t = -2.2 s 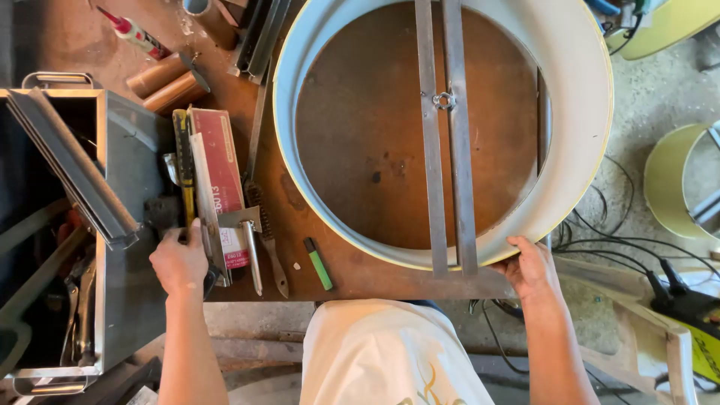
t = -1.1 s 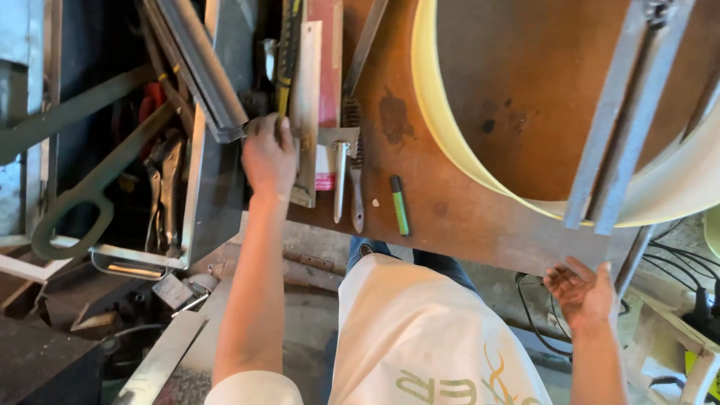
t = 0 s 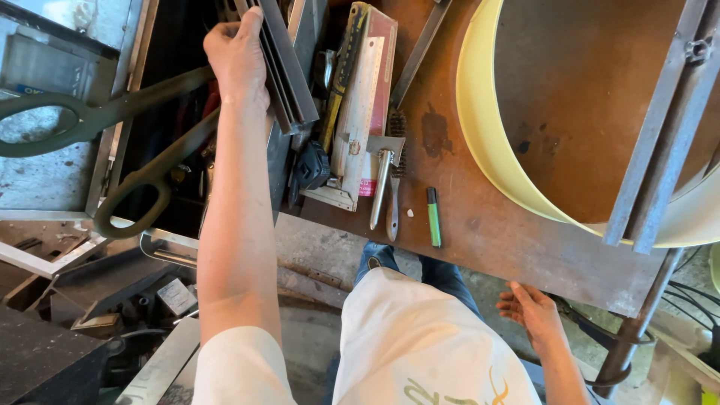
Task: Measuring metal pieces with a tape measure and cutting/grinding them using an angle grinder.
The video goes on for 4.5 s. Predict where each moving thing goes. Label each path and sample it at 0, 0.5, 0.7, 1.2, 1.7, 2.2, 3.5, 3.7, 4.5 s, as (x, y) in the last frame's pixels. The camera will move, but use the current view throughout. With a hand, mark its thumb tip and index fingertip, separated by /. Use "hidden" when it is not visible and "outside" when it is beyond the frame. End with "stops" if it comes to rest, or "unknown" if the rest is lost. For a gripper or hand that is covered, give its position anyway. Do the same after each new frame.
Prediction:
pair of steel angle bars: (283, 62) (365, 91) (397, 103) (477, 131) (482, 152) (500, 148) (475, 251) (484, 272) (486, 242)
dark steel angle bar: (268, 70) (347, 93) (379, 102) (463, 126) (463, 149) (473, 167) (446, 250) (457, 274) (442, 83)
right hand: (516, 286)/(508, 288) (513, 282)/(505, 284) (511, 287)/(504, 289) (503, 230)/(496, 225) (480, 209)/(483, 211) (494, 205)/(508, 198) (478, 291)/(481, 284) (492, 311)/(498, 314) (494, 288)/(501, 280)

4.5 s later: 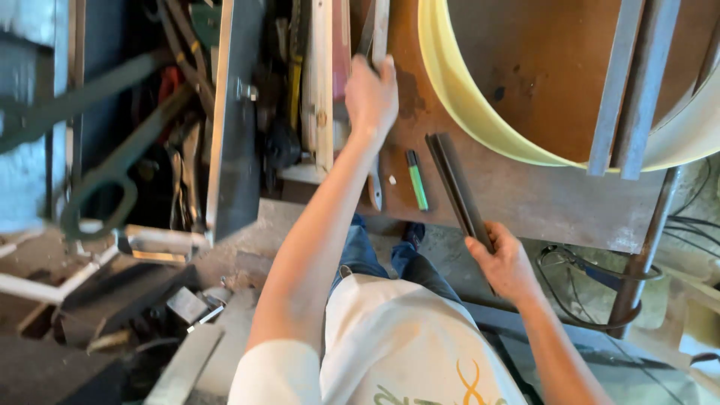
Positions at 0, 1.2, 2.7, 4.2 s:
pair of steel angle bars: (459, 197) (472, 190) (525, 240) (508, 216)
dark steel angle bar: (374, 39) outside (288, 27) (288, 27)
left hand: (393, 59)/(373, 69) outside (542, 248)/(543, 256) (538, 243)/(542, 221)
right hand: (470, 241)/(478, 231) (469, 238)/(475, 227) (488, 302)/(499, 274) (472, 282)/(498, 249)

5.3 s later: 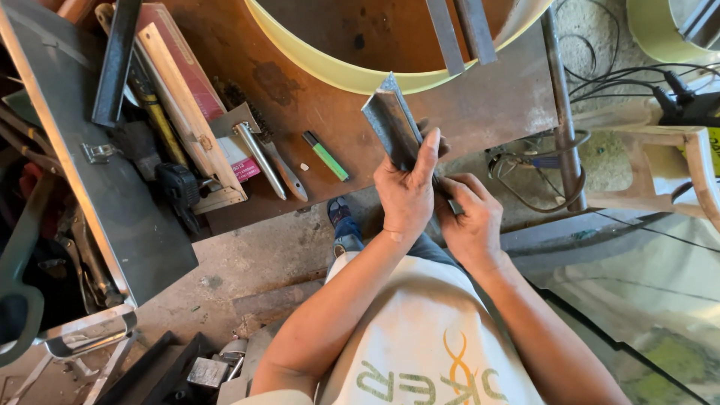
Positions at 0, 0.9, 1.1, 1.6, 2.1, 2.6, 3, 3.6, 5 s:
pair of steel angle bars: (407, 141) (460, 112) (456, 114) (455, 114) (452, 114) (455, 111) (450, 111) (464, 105) (464, 105)
locking pliers: (85, 256) (85, 256) (85, 256) (85, 256) (85, 256) (85, 256) (85, 256) (85, 256) (55, 252)
left hand: (434, 143)/(431, 135) (392, 130)/(381, 135) (391, 129)/(377, 136) (387, 128)/(376, 139) (386, 126)/(373, 135) (391, 122)/(381, 132) (383, 125)/(373, 137) (373, 145)/(356, 146) (91, 264)/(48, 259)
right hand: (442, 194)/(443, 178) (472, 117)/(469, 112) (470, 116)/(468, 110) (469, 115)/(466, 106) (512, 115)/(519, 96) (512, 115)/(514, 98) (511, 114)/(512, 97) (539, 109)/(542, 93) (393, 202)/(394, 197)

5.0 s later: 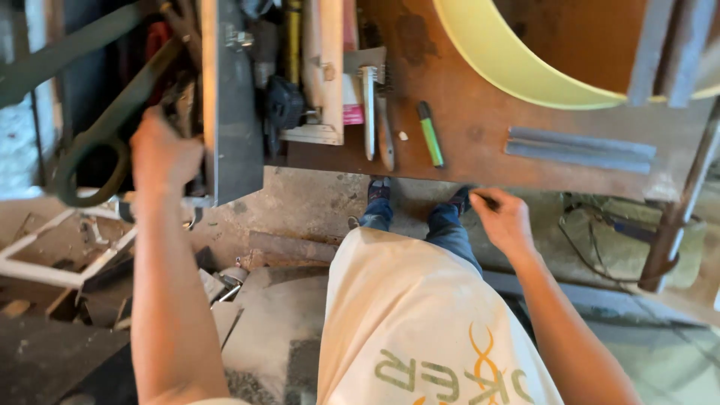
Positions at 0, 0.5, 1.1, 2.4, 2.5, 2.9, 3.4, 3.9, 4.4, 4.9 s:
locking pliers: (186, 113) (455, 168) (523, 162) (491, 124) (489, 126) (490, 121) (495, 122) (498, 127) (523, 131) (506, 133)
left hand: (196, 137)/(163, 116) (436, 207)/(438, 199) (489, 163)/(451, 184) (483, 206)/(450, 118) (485, 207)/(449, 120) (478, 201)/(451, 114) (454, 185)/(454, 106) (432, 161)/(448, 97) (461, 154)/(481, 107) (492, 160)/(496, 102)
right hand: (475, 198)/(476, 193) (464, 205)/(444, 177) (526, 178)/(507, 153) (472, 142)/(459, 116) (474, 135)/(457, 117) (472, 127)/(460, 116) (474, 113)/(466, 116) (479, 107)/(468, 118) (501, 123)/(488, 125) (548, 195)/(534, 191)

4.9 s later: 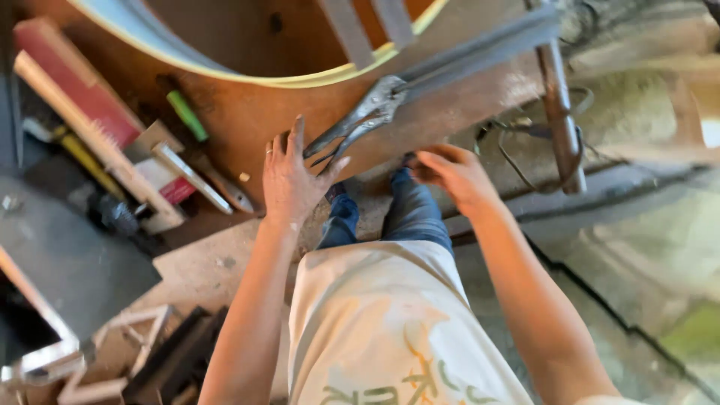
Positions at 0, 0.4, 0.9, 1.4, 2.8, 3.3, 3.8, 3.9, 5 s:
black tape measure with yellow blade: (115, 216) (115, 216) (115, 216) outside (552, 85) (549, 56) (539, 54) (539, 53) (531, 55)
small white chalk piece: (244, 177) (244, 177) (244, 177) (201, 185) hidden (586, 93) (567, 77) (559, 73) (567, 69)
left hand: (341, 164)/(298, 118) (223, 201)/(210, 199) (198, 209)/(196, 213) (115, 218)/(72, 229) (503, 90)/(492, 78) (491, 72)/(483, 67) (493, 73)/(478, 67) (494, 73)/(477, 68) (483, 79)/(473, 70)
right hand: (426, 155)/(419, 154) (446, 138)/(441, 137) (246, 194)/(233, 182) (235, 174)/(230, 167) (590, 89)/(579, 87) (548, 100)/(541, 101) (531, 88)/(524, 86) (524, 85)/(520, 84) (526, 80)/(529, 79)

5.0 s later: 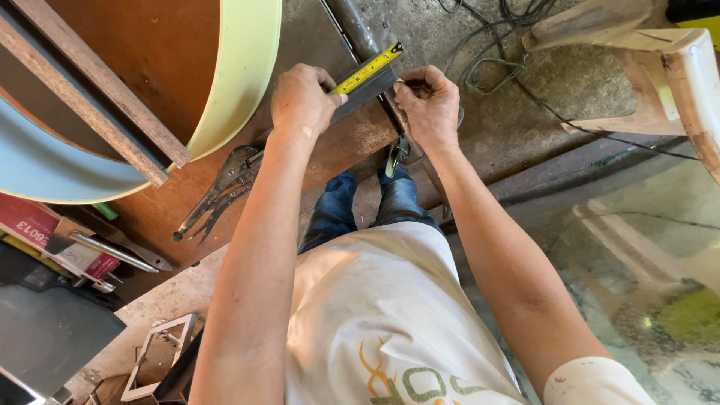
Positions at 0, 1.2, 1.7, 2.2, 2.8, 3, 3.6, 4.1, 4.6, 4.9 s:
black tape measure with yellow blade: (322, 94) (327, 94) (328, 95) (327, 96) (328, 98) (328, 98) (289, 189) (111, 302) (126, 229) (156, 203)
small white chalk piece: (398, 82) (389, 79) (385, 76) (385, 78) (384, 80) (384, 80) (351, 146) (116, 232) (214, 247) hidden
left hand: (344, 100)/(332, 93) (353, 96)/(334, 92) (352, 97)/(332, 94) (352, 96)/(326, 91) (352, 98)/(326, 92) (352, 99)/(328, 93) (318, 186)/(280, 149) (111, 284)/(114, 279) (123, 215)/(120, 223) (164, 193)/(144, 191)
right hand: (396, 85)/(399, 83) (391, 87)/(393, 80) (387, 83)/(391, 80) (388, 85)/(390, 81) (388, 88)/(390, 83) (388, 86)/(390, 82) (351, 151)/(355, 145) (123, 232)/(121, 227) (222, 252)/(218, 248) (381, 269)/(385, 263)

